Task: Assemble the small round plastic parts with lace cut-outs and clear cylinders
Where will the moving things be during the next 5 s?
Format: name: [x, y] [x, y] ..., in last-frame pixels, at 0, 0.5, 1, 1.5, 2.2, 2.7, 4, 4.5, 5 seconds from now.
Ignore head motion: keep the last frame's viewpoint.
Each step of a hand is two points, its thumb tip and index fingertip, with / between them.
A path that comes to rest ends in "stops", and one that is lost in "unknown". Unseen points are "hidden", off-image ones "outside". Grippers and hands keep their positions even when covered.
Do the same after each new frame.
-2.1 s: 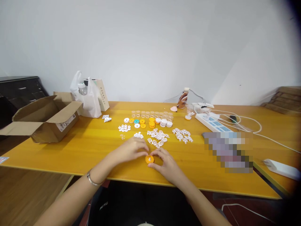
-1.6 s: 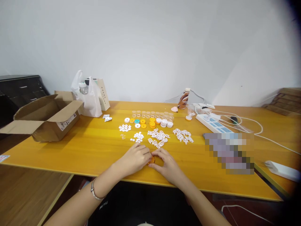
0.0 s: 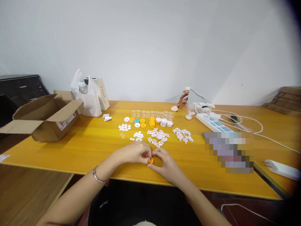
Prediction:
orange plastic disc: [151, 160] [150, 160] [150, 159] [150, 159] [154, 153] hidden [137, 124] stops
small white plastic disc: hidden hidden hidden hidden [150, 160] [150, 160] [141, 153] [115, 129] hidden
white round plastic cap: [189, 117] [189, 117] [189, 117] [189, 117] [189, 117] [189, 117] [189, 117] [187, 117] [173, 132]
left hand: [148, 161]/[148, 161] [135, 148]/[137, 148] [121, 138]/[121, 139] [121, 134]/[121, 135] [148, 156]/[152, 156] [129, 122]/[130, 125] [139, 152]/[142, 154] [117, 129]/[116, 129] [116, 124]/[117, 120]
right hand: [149, 164]/[149, 158] [151, 163]/[150, 157] [151, 163]/[151, 157] [152, 162]/[151, 157] [152, 158]/[154, 148] [154, 154]/[155, 147] [190, 116]/[193, 113] [187, 117]/[190, 113] [189, 112]/[194, 110]

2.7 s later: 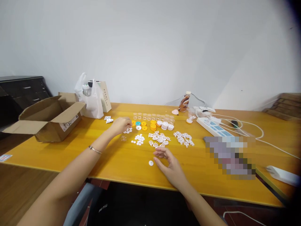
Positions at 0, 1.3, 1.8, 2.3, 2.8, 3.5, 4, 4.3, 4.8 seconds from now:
small white plastic disc: [151, 163] [142, 156] [117, 131] hidden hidden hidden hidden hidden hidden
clear plastic cylinder: [191, 115] [191, 115] [190, 115] [191, 114] [151, 157] [149, 161] stops
white round plastic cap: [189, 121] [189, 121] [188, 120] [174, 135] [149, 162] stops
left hand: [130, 124]/[131, 127] [140, 155]/[143, 157] [118, 131]/[117, 131] [117, 126]/[118, 122] [153, 168]/[150, 159] [153, 169]/[147, 167] [151, 168]/[149, 165] stops
right hand: [155, 157]/[156, 150] [191, 120]/[194, 116] [187, 121]/[191, 117] [190, 116]/[195, 113] [150, 159]/[152, 149] [148, 161]/[151, 161] [150, 163]/[151, 150] [149, 164]/[151, 150] [148, 165]/[150, 155]

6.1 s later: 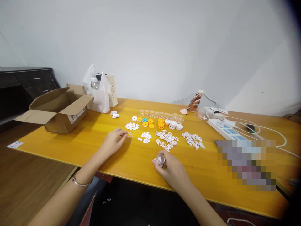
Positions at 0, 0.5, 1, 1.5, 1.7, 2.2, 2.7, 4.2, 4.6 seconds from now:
clear plastic cylinder: [161, 159] [160, 162] [159, 162] [158, 162] [158, 161] [159, 162] [159, 161] [185, 120] hidden
left hand: [128, 135]/[129, 136] [158, 169]/[156, 164] [156, 168]/[155, 164] [156, 168]/[155, 164] [156, 168]/[154, 165] [157, 168]/[155, 165] [156, 167]/[154, 165] [158, 167]/[161, 157] [159, 167]/[160, 155]
right hand: [155, 160]/[159, 159] [155, 163]/[158, 162] [156, 164]/[157, 162] [158, 166]/[156, 162] [154, 164]/[158, 156] [156, 163]/[157, 162] [156, 162]/[157, 161] [183, 121]/[185, 119] [183, 119]/[185, 115]

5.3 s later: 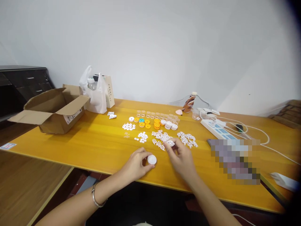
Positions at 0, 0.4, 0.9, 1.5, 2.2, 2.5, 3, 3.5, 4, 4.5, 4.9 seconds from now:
white lace cut-out disc: [170, 143] [161, 147] [153, 151] [155, 155] [154, 153] [153, 152] [146, 145] [149, 147] [152, 152] [154, 149] [152, 152]
left hand: [154, 165]/[154, 159] [153, 160]/[154, 144] [153, 155]/[155, 149] [151, 158]/[158, 152] [152, 155]/[156, 150] [152, 155]/[155, 149] [147, 149]/[150, 143] [150, 149]/[148, 145] [152, 151]/[152, 154] [151, 153]/[154, 142] [151, 156]/[155, 150]
right hand: [161, 146]/[163, 150] [157, 150]/[160, 150] [155, 151]/[152, 152] [155, 154]/[150, 150] [153, 153]/[153, 149] [155, 150]/[157, 152] [165, 139]/[164, 140] [155, 140]/[153, 140] [154, 150]/[155, 154] [153, 147]/[155, 148] [152, 147]/[153, 152]

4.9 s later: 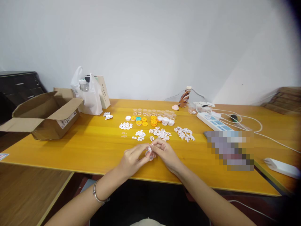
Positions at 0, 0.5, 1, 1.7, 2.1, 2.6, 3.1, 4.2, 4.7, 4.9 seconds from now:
white round plastic cap: [150, 157] [150, 157] [150, 157] [150, 155] [150, 155] [153, 151] [176, 121] [171, 119] hidden hidden
left hand: [149, 153]/[152, 147] [147, 151]/[150, 144] [148, 150]/[150, 140] [154, 163]/[151, 149] [153, 162]/[150, 153] [152, 160]/[149, 153] [152, 159]/[151, 152] stops
right hand: [150, 144]/[151, 148] [159, 132]/[158, 133] [155, 134]/[154, 135] [188, 132]/[186, 133] [152, 161]/[152, 149] [151, 157]/[149, 153] [174, 122]/[176, 117] [169, 122]/[170, 118] [162, 128]/[162, 125] [161, 126]/[162, 122]

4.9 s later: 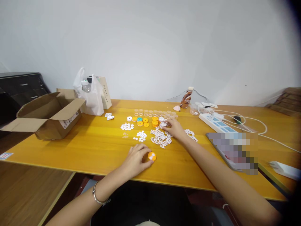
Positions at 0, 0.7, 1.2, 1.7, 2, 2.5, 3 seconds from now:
left hand: [154, 161]/[154, 153] [156, 158]/[153, 159] [154, 157]/[151, 159] [154, 159]/[152, 159] stops
right hand: [163, 127]/[163, 123] [151, 163]/[152, 157] [153, 162]/[155, 160] [154, 163]/[156, 161] [154, 162]/[155, 160] [152, 162]/[154, 158] [151, 164]/[153, 157]

